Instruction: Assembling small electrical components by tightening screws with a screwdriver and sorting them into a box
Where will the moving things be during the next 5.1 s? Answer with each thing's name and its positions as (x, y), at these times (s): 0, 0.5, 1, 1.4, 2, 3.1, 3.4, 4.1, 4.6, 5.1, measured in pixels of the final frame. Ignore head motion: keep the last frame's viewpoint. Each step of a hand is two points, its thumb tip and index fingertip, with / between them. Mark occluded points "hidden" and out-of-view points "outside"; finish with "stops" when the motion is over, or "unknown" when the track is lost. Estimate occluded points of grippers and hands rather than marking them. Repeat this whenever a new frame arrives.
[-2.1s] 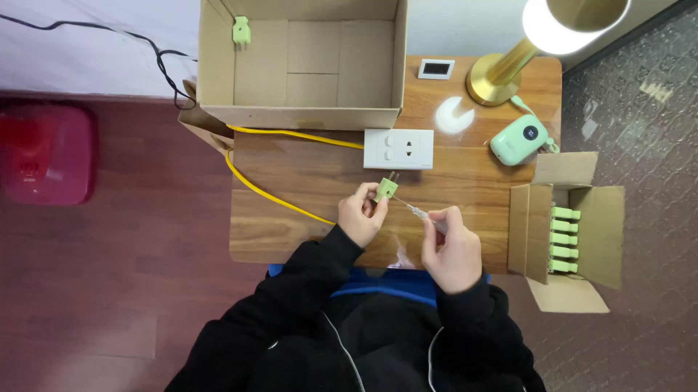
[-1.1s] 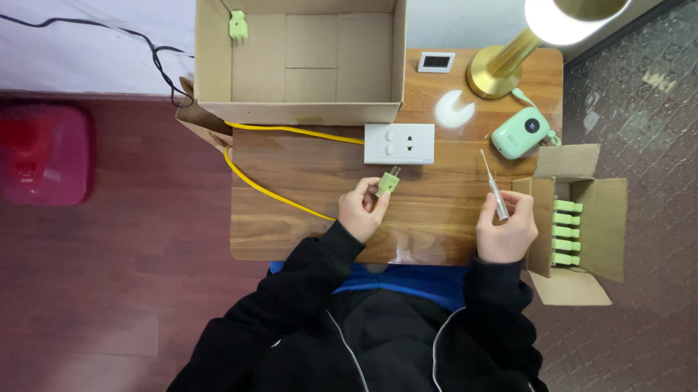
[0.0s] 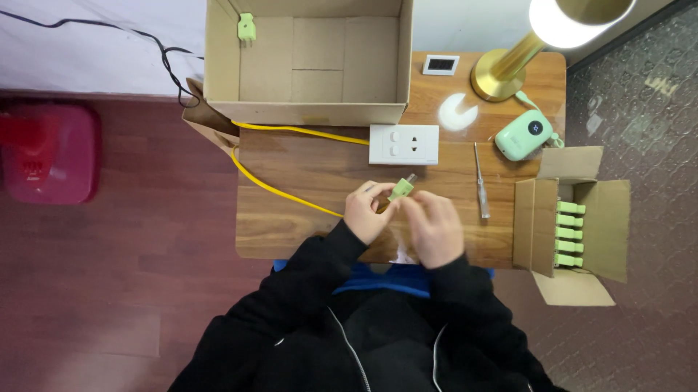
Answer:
light green plug on yellow cord: (402, 188) (414, 162) (425, 140) stops
left hand: (399, 201)/(396, 187) (395, 204)/(408, 191) (386, 169)/(385, 148) (399, 162)/(393, 137) (400, 166)/(392, 141) (399, 167)/(387, 137) stops
right hand: (409, 204)/(401, 202) (413, 168)/(409, 156) (420, 146)/(425, 130) (416, 149)/(421, 133) stops

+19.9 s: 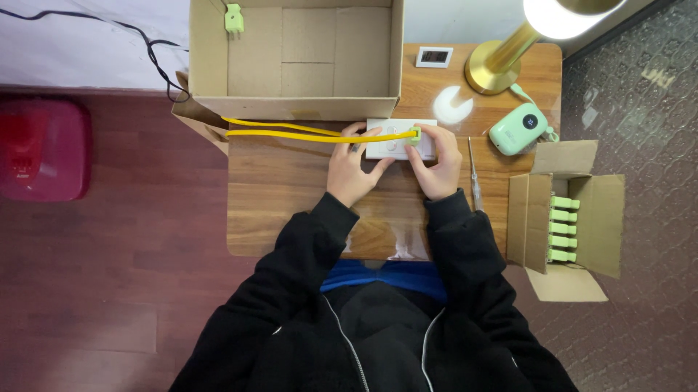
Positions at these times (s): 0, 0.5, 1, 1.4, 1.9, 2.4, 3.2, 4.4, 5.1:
light green plug on yellow cord: (414, 135) (414, 135) (414, 135) (415, 136) (415, 135) (414, 135) (415, 135) (400, 202) (397, 196)
left hand: (393, 158)/(380, 128) (393, 158)/(380, 127) (393, 159)/(384, 125) (395, 158)/(391, 136) (388, 159)/(393, 143) (389, 159)/(398, 140) (393, 159)/(380, 124) (393, 210)/(398, 195) (404, 205)/(393, 189)
right hand: (408, 144)/(418, 128) (408, 145)/(419, 128) (407, 145)/(418, 128) (408, 144)/(418, 128) (407, 145)/(418, 127) (407, 143)/(419, 124) (413, 140)/(409, 126) (398, 211)/(397, 188) (478, 183)/(492, 191)

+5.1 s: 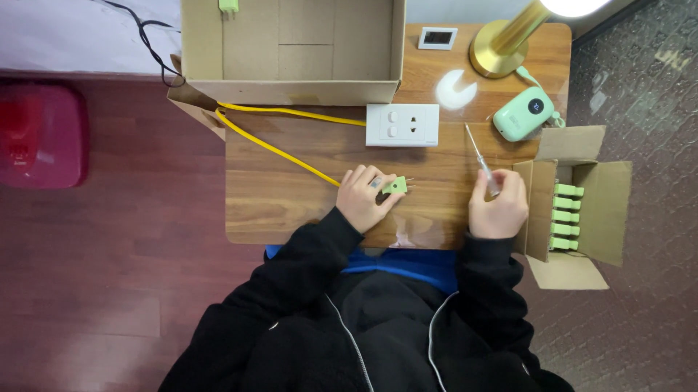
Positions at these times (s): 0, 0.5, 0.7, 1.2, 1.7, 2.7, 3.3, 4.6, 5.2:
clear-handled screwdriver: (482, 162) (421, 179) (418, 176) (412, 175) (409, 185) stops
right hand: (480, 172)/(494, 180) (422, 174)/(427, 170) (420, 172)/(424, 168) (401, 171)/(418, 165) (411, 182)/(399, 183) (415, 181)/(405, 177) (422, 177)/(403, 163) (398, 188)/(415, 179) (404, 185)/(407, 177)

